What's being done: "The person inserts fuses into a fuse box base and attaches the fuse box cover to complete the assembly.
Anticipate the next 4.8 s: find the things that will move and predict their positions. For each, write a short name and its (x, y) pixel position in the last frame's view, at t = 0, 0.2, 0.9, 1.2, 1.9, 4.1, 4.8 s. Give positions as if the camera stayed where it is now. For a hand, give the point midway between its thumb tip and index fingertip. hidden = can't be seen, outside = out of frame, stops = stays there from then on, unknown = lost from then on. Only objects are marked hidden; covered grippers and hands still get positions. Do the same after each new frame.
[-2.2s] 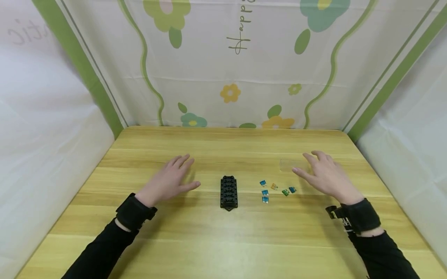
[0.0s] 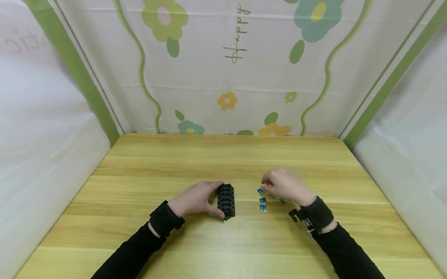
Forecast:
blue blade fuse: (261, 191) (261, 191) (261, 192) (260, 191) (260, 192) (259, 179) (247, 178)
right hand: (262, 189) (263, 190) (262, 190) (260, 192) (261, 194) (260, 183) (248, 181)

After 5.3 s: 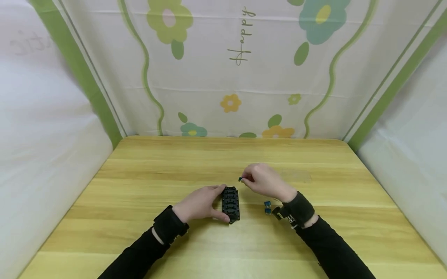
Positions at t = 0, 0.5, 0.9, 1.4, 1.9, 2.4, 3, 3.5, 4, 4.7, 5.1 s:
blue blade fuse: (240, 180) (234, 180) (230, 184) (228, 185) stops
right hand: (242, 183) (235, 183) (232, 186) (230, 188) (231, 188) (231, 189) (230, 189) (230, 189) (232, 188) (230, 190) (233, 188)

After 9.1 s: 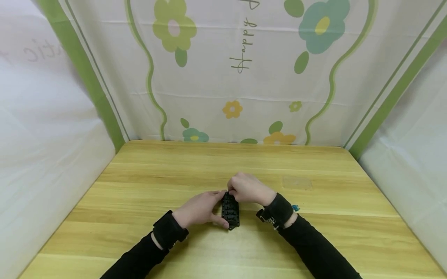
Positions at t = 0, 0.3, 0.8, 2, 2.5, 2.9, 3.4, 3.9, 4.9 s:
right hand: (231, 195) (232, 195) (232, 195) (232, 196) (239, 192) (245, 189) (253, 189) (264, 189) (278, 202)

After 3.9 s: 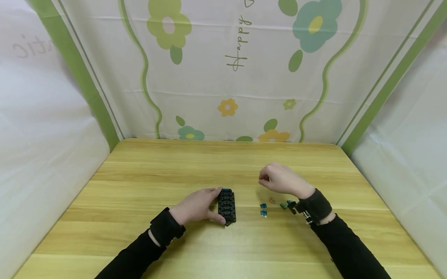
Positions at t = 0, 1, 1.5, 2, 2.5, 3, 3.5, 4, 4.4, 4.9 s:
orange blade fuse: (272, 200) (272, 200) (272, 200) (271, 201) (271, 200) (271, 200) (271, 201) (269, 200) (269, 200) (271, 188)
right hand: (260, 185) (273, 197) (270, 201) (270, 202) (270, 203) (271, 203) (271, 201) (270, 202) (271, 201) (272, 191)

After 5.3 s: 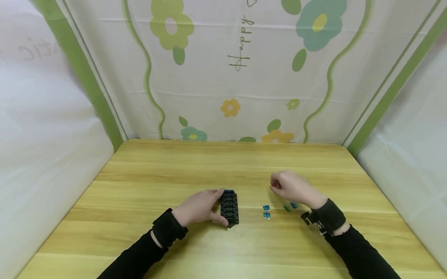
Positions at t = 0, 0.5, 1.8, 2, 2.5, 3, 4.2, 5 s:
orange blade fuse: (270, 188) (264, 188) (248, 189) (246, 190) (240, 190) (229, 193) (227, 194) hidden
right hand: (272, 191) (265, 191) (249, 192) (247, 193) (241, 194) (230, 196) (229, 197) (230, 193)

